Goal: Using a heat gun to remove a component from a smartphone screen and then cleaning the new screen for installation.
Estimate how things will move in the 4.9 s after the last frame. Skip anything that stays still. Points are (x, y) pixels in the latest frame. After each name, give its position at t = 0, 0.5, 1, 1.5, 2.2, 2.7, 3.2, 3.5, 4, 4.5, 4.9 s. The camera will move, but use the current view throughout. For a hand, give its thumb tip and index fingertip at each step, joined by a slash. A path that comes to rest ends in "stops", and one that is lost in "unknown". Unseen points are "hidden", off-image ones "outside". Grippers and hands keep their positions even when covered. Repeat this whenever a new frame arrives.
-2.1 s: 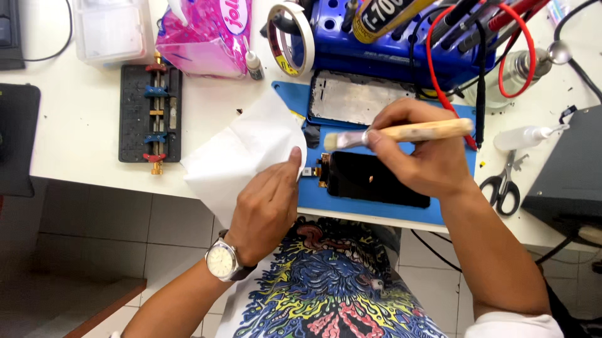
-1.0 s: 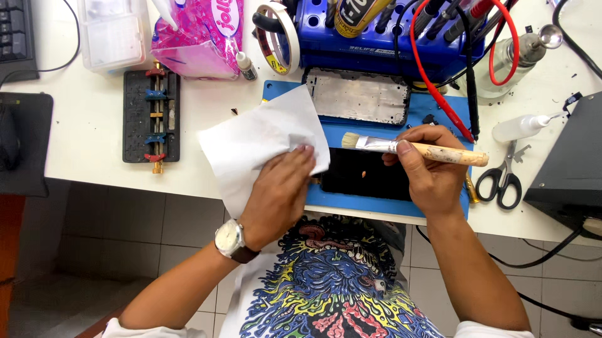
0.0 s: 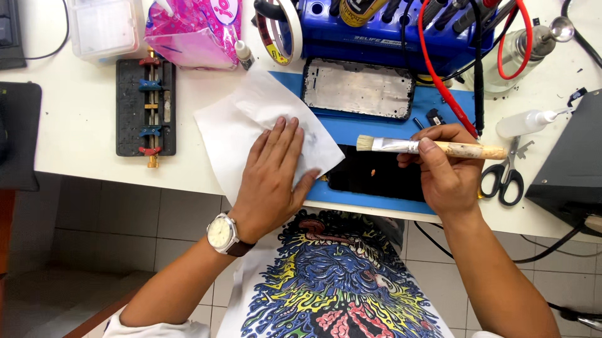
white tissue: (263, 133) (260, 124) (273, 135) (272, 137) (215, 107) (284, 142) (293, 134) (289, 140) (287, 139) stops
wooden-handled brush: (431, 147) (430, 148) (427, 153) (426, 152) (425, 153) (423, 152) (410, 156) (392, 156) (352, 129) (356, 115) (350, 140)
left hand: (314, 165)/(304, 129) (296, 152)/(300, 141) (334, 195)/(327, 164) (328, 166)/(324, 142) (193, 118)/(164, 82) (211, 135)/(207, 106) (287, 172)/(294, 150) (302, 181)/(312, 159) (315, 188)/(311, 164) (312, 192)/(310, 162) (314, 196)/(310, 169)
right hand: (425, 138)/(425, 138) (424, 141)/(426, 139) (418, 144)/(421, 145) (417, 145)/(419, 145) (414, 147)/(417, 146) (414, 147)/(415, 139) (387, 159)/(396, 143) (359, 152)/(360, 140) (329, 152)/(326, 147) (329, 142)/(324, 135) (330, 154)/(325, 147)

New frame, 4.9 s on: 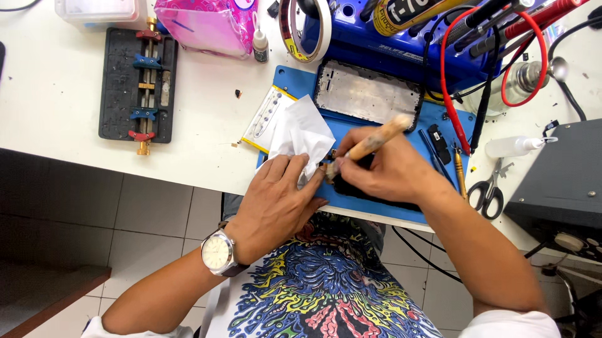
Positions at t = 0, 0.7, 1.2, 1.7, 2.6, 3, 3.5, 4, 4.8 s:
white tissue: (301, 134) (301, 136) (296, 135) (296, 136) (299, 137) (299, 139) (307, 133) (304, 134) (248, 145)
wooden-handled brush: (367, 146) (353, 146) (368, 133) (346, 132) (373, 123) (368, 134) (423, 139) (423, 144) (425, 144)
left hand: (324, 198)/(322, 171) (322, 199)/(322, 173) (322, 200)/(319, 161) (326, 210)/(318, 166) (325, 208)/(327, 174) (326, 211)/(326, 177) (310, 180)/(320, 165) (288, 163)/(294, 137) (206, 175)/(207, 169)
right hand: (346, 158)/(340, 150) (337, 159)/(337, 153) (341, 149)/(342, 146) (329, 150)/(332, 147) (346, 145)/(345, 143) (344, 155)/(343, 150) (380, 135)/(378, 132) (390, 134)/(383, 134) (392, 137)/(389, 135)

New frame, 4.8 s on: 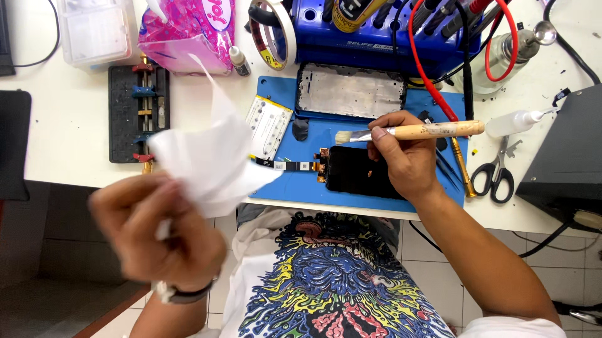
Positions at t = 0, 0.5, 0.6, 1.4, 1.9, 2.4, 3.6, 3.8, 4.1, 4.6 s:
white tissue: (214, 155) (306, 146) (307, 150) (291, 161) (292, 150) (311, 162) (284, 137) (316, 151) stops
left hand: (177, 187)/(175, 181) (340, 191)/(334, 164) (342, 193)/(333, 163) (331, 196)/(324, 170) (330, 193)/(323, 164) (283, 151)/(290, 136) (280, 140)/(283, 120) (325, 167)/(330, 155) (329, 176)/(327, 158) (318, 174)/(345, 146)

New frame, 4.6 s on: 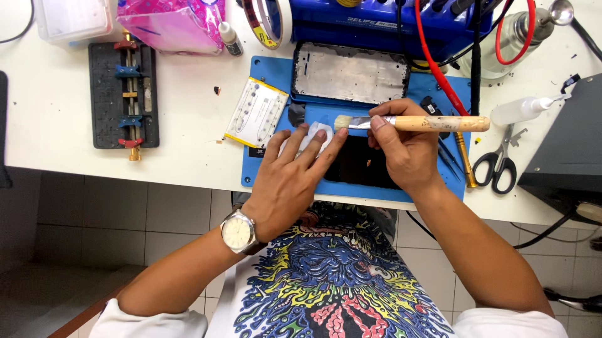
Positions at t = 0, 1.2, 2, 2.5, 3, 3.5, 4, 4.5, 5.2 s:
white tissue: (313, 141) (259, 136) (251, 140) (254, 145) (255, 149) (251, 147) (249, 141) (247, 144) (286, 145)
wooden-handled brush: (411, 123) (417, 121) (413, 128) (308, 154) (297, 149) (307, 114) (300, 116) (307, 125) (421, 140)
left hand: (315, 161)/(344, 132) (282, 169)/(264, 151) (265, 166)/(256, 157) (265, 169)/(260, 164) (261, 169)/(259, 168) (265, 166)/(260, 162) (267, 160)/(258, 157) (267, 162)/(256, 156) (280, 165)/(291, 129)
right hand: (375, 118)/(372, 115) (383, 118)/(380, 114) (376, 124)/(375, 119) (287, 153)/(280, 140) (278, 148)/(265, 147) (284, 114)/(275, 96) (294, 110)/(283, 103) (309, 120)/(283, 112) (375, 135)/(370, 133)

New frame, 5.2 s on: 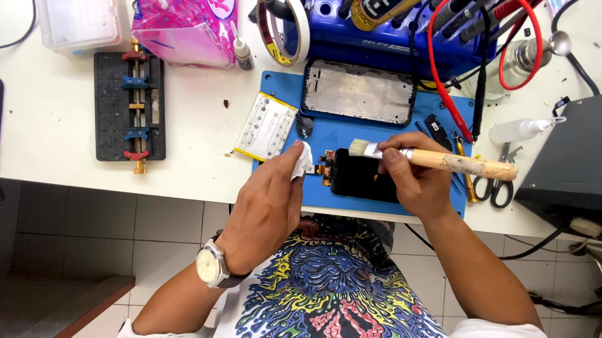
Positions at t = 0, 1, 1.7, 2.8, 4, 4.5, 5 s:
white tissue: (301, 161) (302, 167) (327, 143) (306, 109) (320, 132) (316, 118) (318, 128)
wooden-handled brush: (431, 160) (433, 161) (430, 163) (448, 154) (441, 156) (459, 154) (408, 195)
left hand: (294, 180)/(308, 146) (300, 192)/(310, 173) (334, 165)/(334, 153) (304, 134)/(308, 122) (328, 160)/(334, 153) (321, 138)/(324, 135) (319, 146)/(324, 131)
right hand: (387, 153)/(381, 150) (395, 143)/(390, 141) (394, 144)/(389, 142) (416, 141)/(407, 143) (405, 142)/(398, 142) (450, 144)/(444, 126) (382, 183)/(380, 163)

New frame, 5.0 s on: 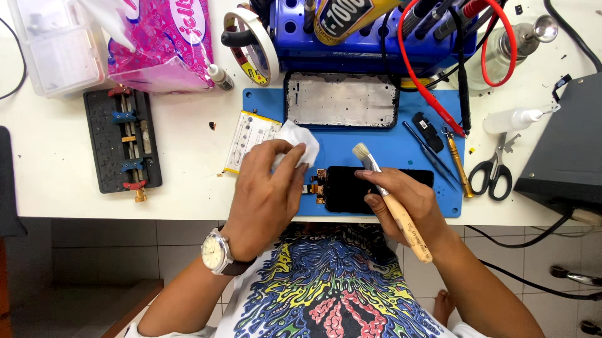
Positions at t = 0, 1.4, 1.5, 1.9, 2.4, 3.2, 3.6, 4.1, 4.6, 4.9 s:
white tissue: (297, 145) (328, 161) (330, 173) (323, 179) (312, 158) (326, 163) stops
wooden-handled brush: (392, 202) (393, 194) (392, 194) (391, 194) (393, 196) (396, 197) (395, 192) (399, 192) stops
left hand: (300, 162)/(303, 147) (303, 167)/(313, 157) (305, 175)/(317, 164) (309, 201)/(318, 185) (310, 175)/(314, 167) (324, 178)/(320, 180) (319, 176)/(315, 179) (318, 178)/(315, 178) (315, 186)/(317, 185) (313, 183)/(314, 184)
right hand: (367, 191)/(363, 172) (366, 183)/(364, 166) (366, 183)/(364, 167) (364, 183)/(363, 168) (366, 186)/(365, 170) (366, 189)/(366, 170) (366, 185)/(365, 166) (367, 187)/(370, 164) (368, 188)/(374, 163) (371, 187)/(378, 161)

